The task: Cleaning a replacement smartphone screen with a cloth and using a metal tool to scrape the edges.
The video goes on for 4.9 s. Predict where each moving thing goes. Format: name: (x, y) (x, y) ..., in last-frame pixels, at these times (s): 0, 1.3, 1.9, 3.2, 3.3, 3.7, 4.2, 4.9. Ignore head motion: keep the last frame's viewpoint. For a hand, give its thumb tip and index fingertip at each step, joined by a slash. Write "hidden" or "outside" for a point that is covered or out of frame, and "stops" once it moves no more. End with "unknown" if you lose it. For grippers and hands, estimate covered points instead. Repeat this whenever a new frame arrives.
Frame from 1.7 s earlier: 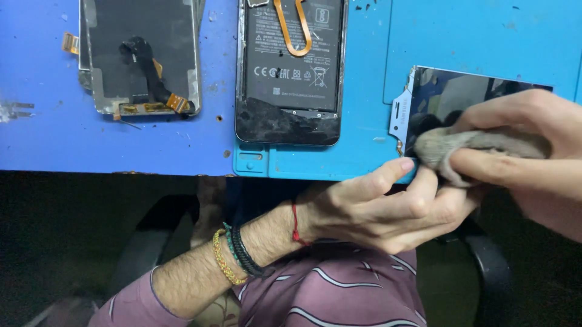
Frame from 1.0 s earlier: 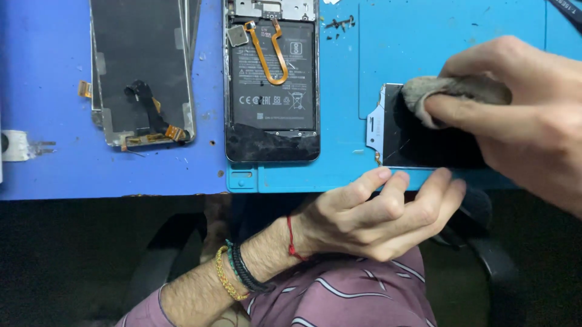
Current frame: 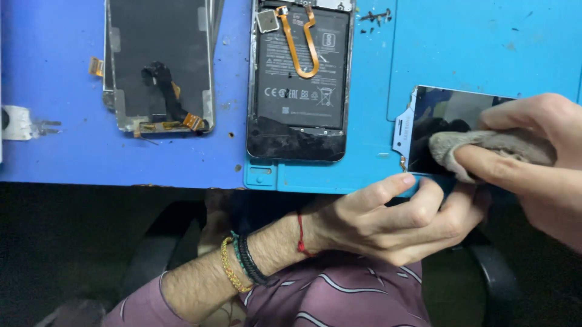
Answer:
grey cleaning cloth: (477, 148) outside hidden hidden hidden hidden hidden hidden
flat metal scraping tool: hidden hidden hidden (510, 125) (490, 124) (471, 104) (468, 120) (469, 114)
left hand: (455, 219)/(478, 199) (478, 212)/(492, 194) (483, 213)/(494, 198) (459, 203)/(477, 180) (461, 204)/(479, 181) (463, 204)/(475, 177) (459, 206)/(477, 178) (463, 206)/(481, 178)
right hand: (464, 156)/(489, 124) outside outside (526, 85)/(502, 84) (537, 86)/(486, 92) (508, 71)/(464, 99) (507, 76)/(466, 108) (505, 83)/(467, 110)

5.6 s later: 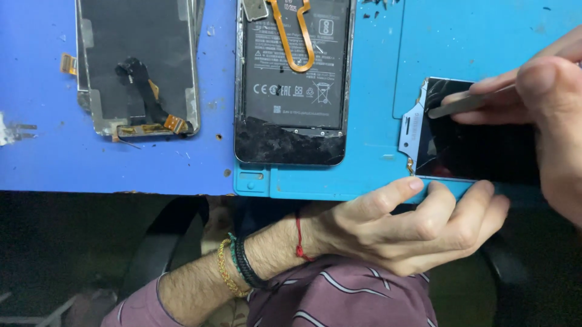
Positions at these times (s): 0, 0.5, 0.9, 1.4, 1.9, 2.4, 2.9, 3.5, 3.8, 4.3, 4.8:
flat metal scraping tool: (486, 97) (481, 121) (479, 108) (470, 126) (476, 108) (472, 100) (470, 109) (474, 116) (472, 113) (469, 115) (467, 114)
right hand: (532, 67)/(487, 92) (524, 84)/(473, 117) (523, 80)/(476, 102) (505, 98)/(456, 119) (520, 71)/(468, 100) (507, 73)/(457, 109) (508, 74)/(466, 108) (508, 76)/(446, 123) (505, 75)/(445, 124) (500, 84)/(455, 116) (500, 82)/(443, 124)

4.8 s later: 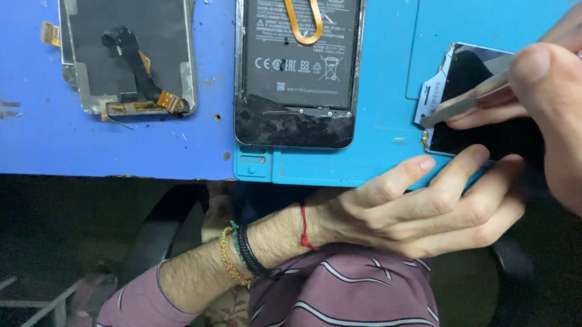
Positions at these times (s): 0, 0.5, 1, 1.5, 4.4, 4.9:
replacement Samsung screen with white border: (505, 111) (502, 110) (503, 111) (503, 113) (527, 110) (527, 110)
flat metal scraping tool: (482, 98) (480, 95) (480, 100) (491, 89) hidden hidden
left hand: (494, 213)/(520, 190) (494, 214)/(518, 191) (494, 214)/(521, 189) (499, 211)/(527, 189) (510, 207)/(532, 194) (510, 210)/(531, 198)
right hand: (523, 63)/(455, 110) (526, 55)/(483, 94) (530, 62)/(460, 113) (534, 50)/(525, 54) unknown

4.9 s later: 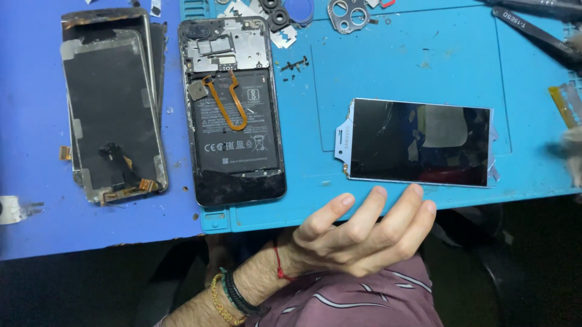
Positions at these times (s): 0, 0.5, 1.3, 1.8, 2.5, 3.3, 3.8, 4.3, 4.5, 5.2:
grey cleaning cloth: (551, 193) (552, 239) (448, 285) (396, 272) (362, 283) (447, 273) (517, 286) (530, 152) (457, 134) (390, 169)
replacement Samsung screen with white border: (418, 143) (418, 143) (418, 143) (418, 143) (418, 143) (418, 143) (418, 143) (418, 143) (406, 129) (418, 125)
left hand: (419, 218)/(429, 205) (474, 321)/(466, 242) outside/(407, 288) (402, 307)/(374, 283) (379, 289)/(386, 291) (409, 260)/(406, 226) outside/(414, 304) (425, 252)/(443, 220) (416, 230)/(439, 194) (412, 221)/(439, 197)

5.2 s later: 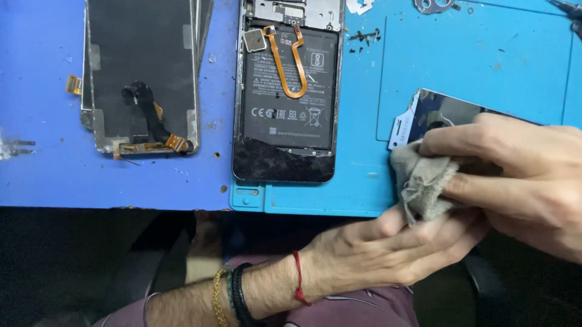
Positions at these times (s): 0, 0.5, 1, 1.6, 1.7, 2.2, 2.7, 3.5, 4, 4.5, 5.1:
grey cleaning cloth: (427, 178) (423, 167) (441, 162) (438, 183) (449, 187) (433, 192) outside outside outside outside outside
replacement Samsung screen with white border: (468, 136) (460, 138) (465, 141) (461, 140) (460, 140) (462, 142) (533, 169) (548, 168) outside (530, 141) (546, 161)
left hand: (450, 239)/(486, 218) (449, 236)/(484, 216) (450, 237)/(484, 218) (447, 245)/(487, 223) (449, 245)/(486, 223) (444, 247)/(484, 228) (493, 218)/(568, 130) (496, 200)/(548, 136) outside (507, 140)/(461, 49) (519, 269)/(453, 118)
right hand: (475, 173)/(437, 162) (469, 187)/(433, 141) (458, 176)/(449, 157) (467, 175)/(457, 169) (488, 171)/(459, 184) (483, 174)/(448, 189) outside/(579, 147) outside outside outside outside

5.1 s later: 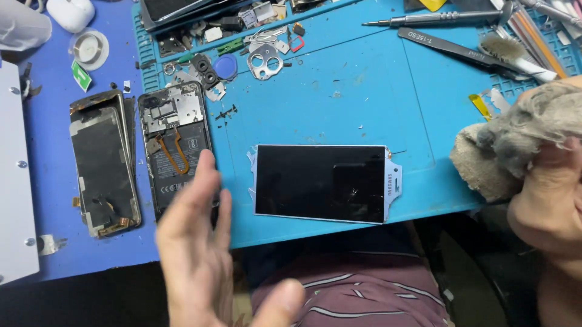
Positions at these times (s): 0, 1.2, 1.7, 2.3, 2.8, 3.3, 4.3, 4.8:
grey cleaning cloth: (509, 141) (488, 140) (465, 143) (487, 142) (436, 229) (468, 245) (522, 238) hidden
replacement Samsung screen with white border: (323, 183) (326, 199) (322, 189) (325, 188) (324, 182) stops
left hand: (297, 277)/(226, 178) (369, 256)/(351, 171) (370, 229)/(362, 217) (357, 240)/(355, 222) (358, 259)/(419, 217) (438, 275)/(430, 279) (462, 250)/(448, 264) (410, 309)/(446, 274)
right hand: (554, 139)/(536, 105) (517, 133)/(498, 123) (444, 150)/(445, 131) (475, 139)/(458, 108) (463, 216)/(432, 164) (502, 214)/(469, 219) (533, 235)/(473, 221) (535, 235)/(514, 212)

